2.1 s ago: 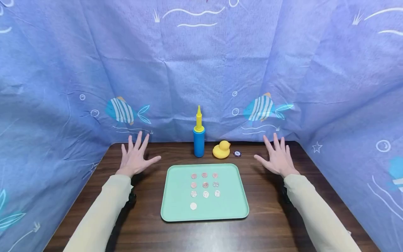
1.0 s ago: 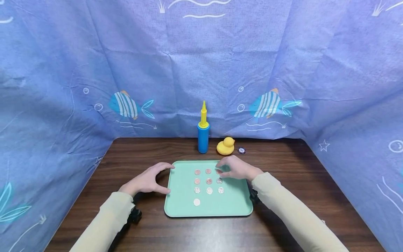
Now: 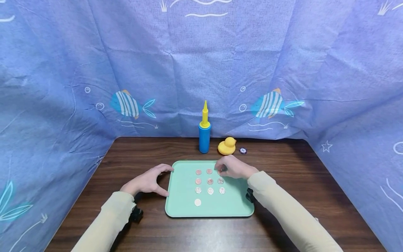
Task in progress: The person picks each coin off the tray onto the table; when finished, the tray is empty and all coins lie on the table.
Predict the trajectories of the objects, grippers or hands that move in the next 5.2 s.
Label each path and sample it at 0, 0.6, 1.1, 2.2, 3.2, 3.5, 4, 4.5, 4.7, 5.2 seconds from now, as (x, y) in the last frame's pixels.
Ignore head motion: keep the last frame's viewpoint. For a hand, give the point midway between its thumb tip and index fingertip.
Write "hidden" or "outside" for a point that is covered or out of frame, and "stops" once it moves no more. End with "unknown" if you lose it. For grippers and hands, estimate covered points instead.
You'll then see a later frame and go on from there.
copper coin: (220, 172) (219, 173) (221, 172) (244, 167) (251, 169) (251, 168) (251, 169) hidden hidden hidden
right hand: (218, 173) (219, 174) (222, 174) (244, 169) (251, 170) (251, 170) (251, 171) (245, 165) (237, 163) (217, 167)

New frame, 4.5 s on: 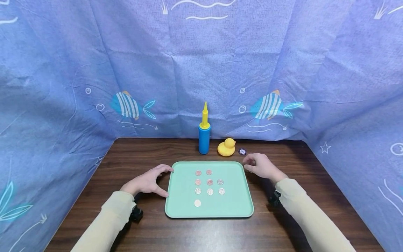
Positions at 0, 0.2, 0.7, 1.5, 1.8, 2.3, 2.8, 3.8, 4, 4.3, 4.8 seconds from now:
copper coin: (209, 172) (209, 172) (209, 172) (209, 172) (208, 172) (209, 173) (210, 173) (227, 173) (233, 172) (244, 170) (255, 168)
right hand: (244, 166) (236, 164) (217, 168) (207, 174) (206, 173) (208, 175) (210, 175) (226, 174) (233, 173) (245, 172) (256, 169)

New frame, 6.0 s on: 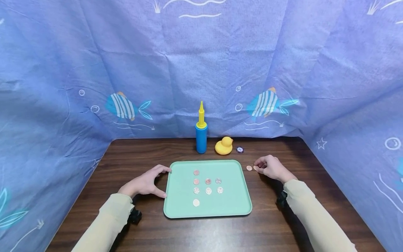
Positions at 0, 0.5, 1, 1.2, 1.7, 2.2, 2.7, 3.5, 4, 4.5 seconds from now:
right hand: (256, 169) (256, 168) (250, 163) (233, 164) (207, 169) (195, 173) (192, 174) (194, 175) (195, 175) (197, 175)

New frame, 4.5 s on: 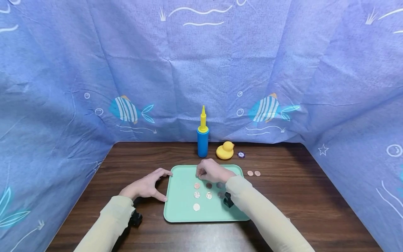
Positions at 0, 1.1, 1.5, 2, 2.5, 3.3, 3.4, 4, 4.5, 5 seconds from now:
copper coin: (198, 176) (223, 169) (240, 167) (254, 168) (264, 172) stops
right hand: (198, 178) (222, 170) (238, 169) (255, 170) (265, 174) (265, 177) (265, 176) (265, 175) (249, 170) (228, 178)

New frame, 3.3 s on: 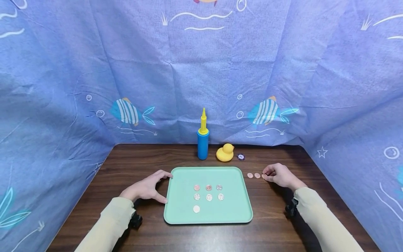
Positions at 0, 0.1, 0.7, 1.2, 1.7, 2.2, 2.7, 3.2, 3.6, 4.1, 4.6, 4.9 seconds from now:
right hand: (265, 178) (265, 178) (264, 176) (249, 172) (228, 180) (217, 186) stops

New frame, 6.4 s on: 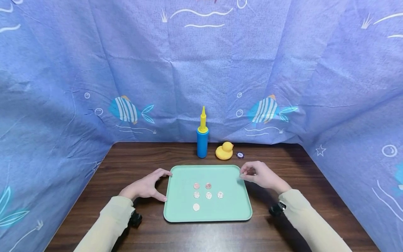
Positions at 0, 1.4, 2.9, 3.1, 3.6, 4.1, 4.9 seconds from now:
silvery coin: (242, 176) (251, 182) hidden hidden (251, 180) stops
right hand: (242, 178) (252, 184) (235, 176) (226, 179) (212, 186) (205, 188) (205, 188)

